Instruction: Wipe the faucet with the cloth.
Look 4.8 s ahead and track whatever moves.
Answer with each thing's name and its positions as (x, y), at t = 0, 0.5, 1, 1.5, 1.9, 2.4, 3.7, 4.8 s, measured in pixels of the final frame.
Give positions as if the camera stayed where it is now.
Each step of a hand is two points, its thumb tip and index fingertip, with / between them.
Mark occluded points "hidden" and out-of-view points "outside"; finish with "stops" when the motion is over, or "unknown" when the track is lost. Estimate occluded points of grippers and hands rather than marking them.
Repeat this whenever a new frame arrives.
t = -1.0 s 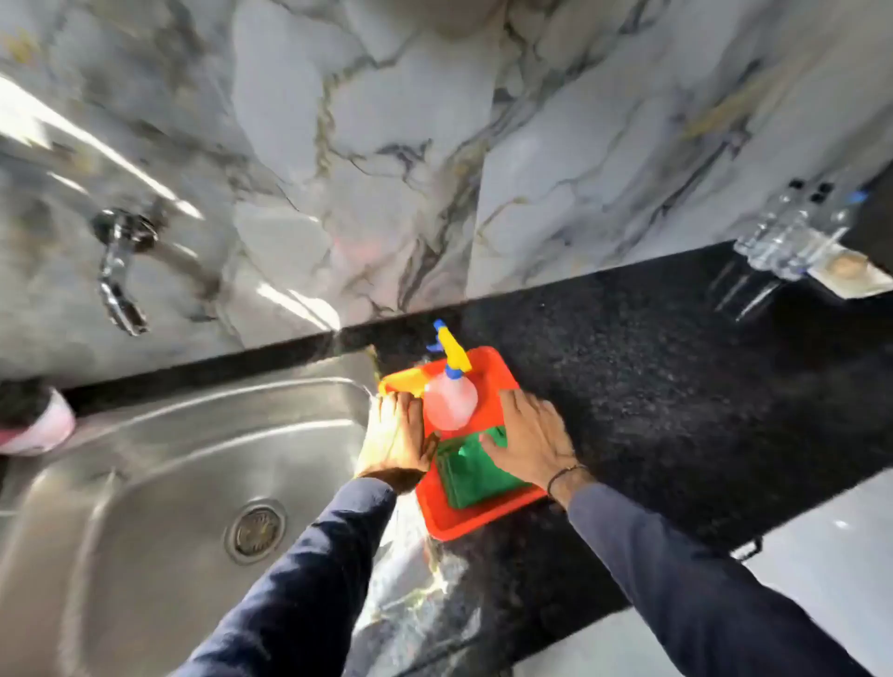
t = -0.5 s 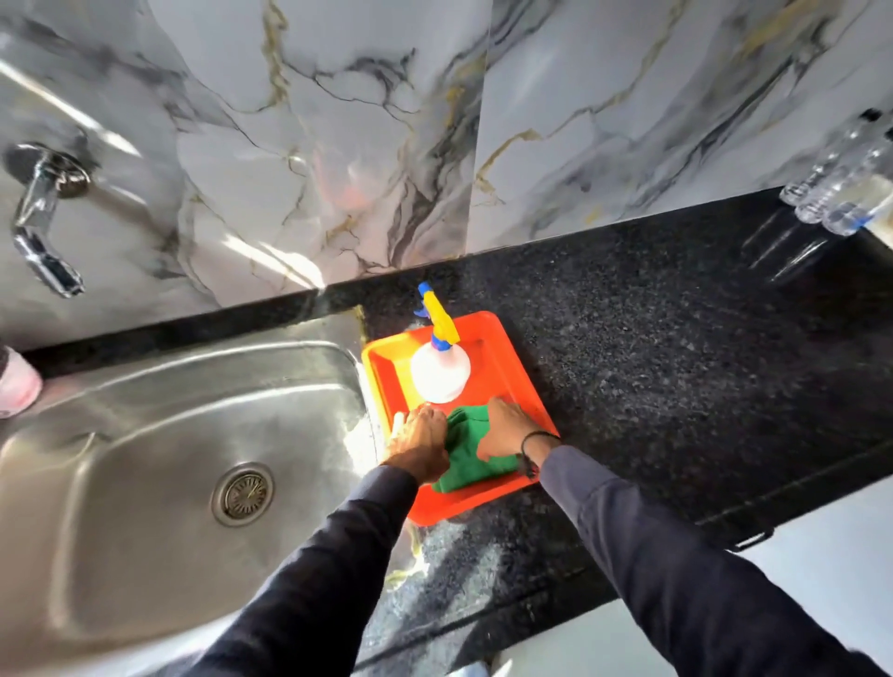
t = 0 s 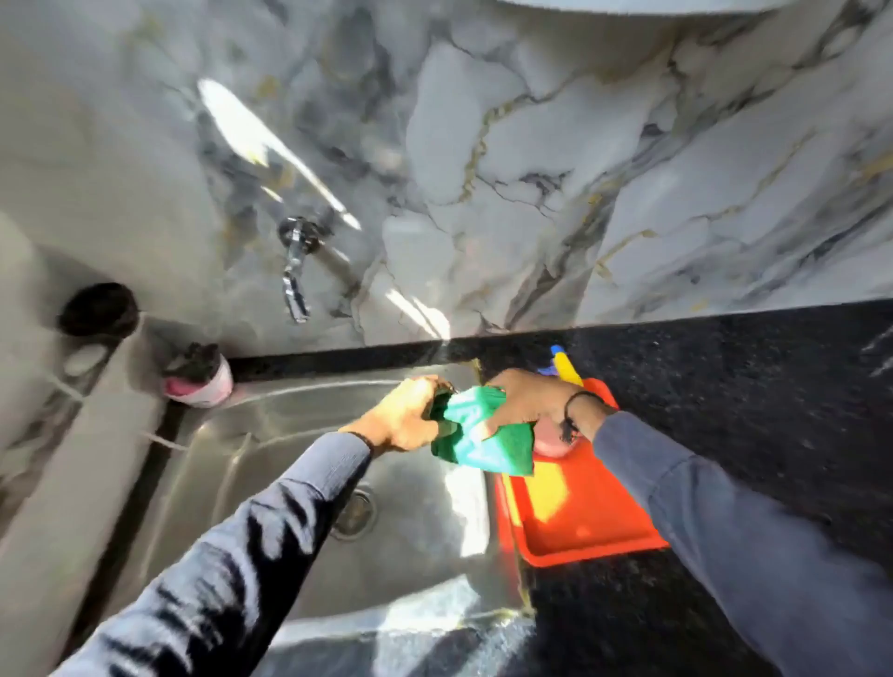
green cloth: (481, 431) (320, 365) outside (84, 173) outside (128, 309) outside (97, 239)
left hand: (444, 426)/(442, 410) (164, 338)/(159, 272) outside outside outside outside outside/(8, 193) (51, 234)/(90, 225)
right hand: (480, 439)/(491, 425) (333, 370)/(331, 351) (67, 196)/(3, 163) (118, 185)/(115, 144) (47, 215)/(2, 190) (164, 303)/(147, 287) outside (15, 3)/outside

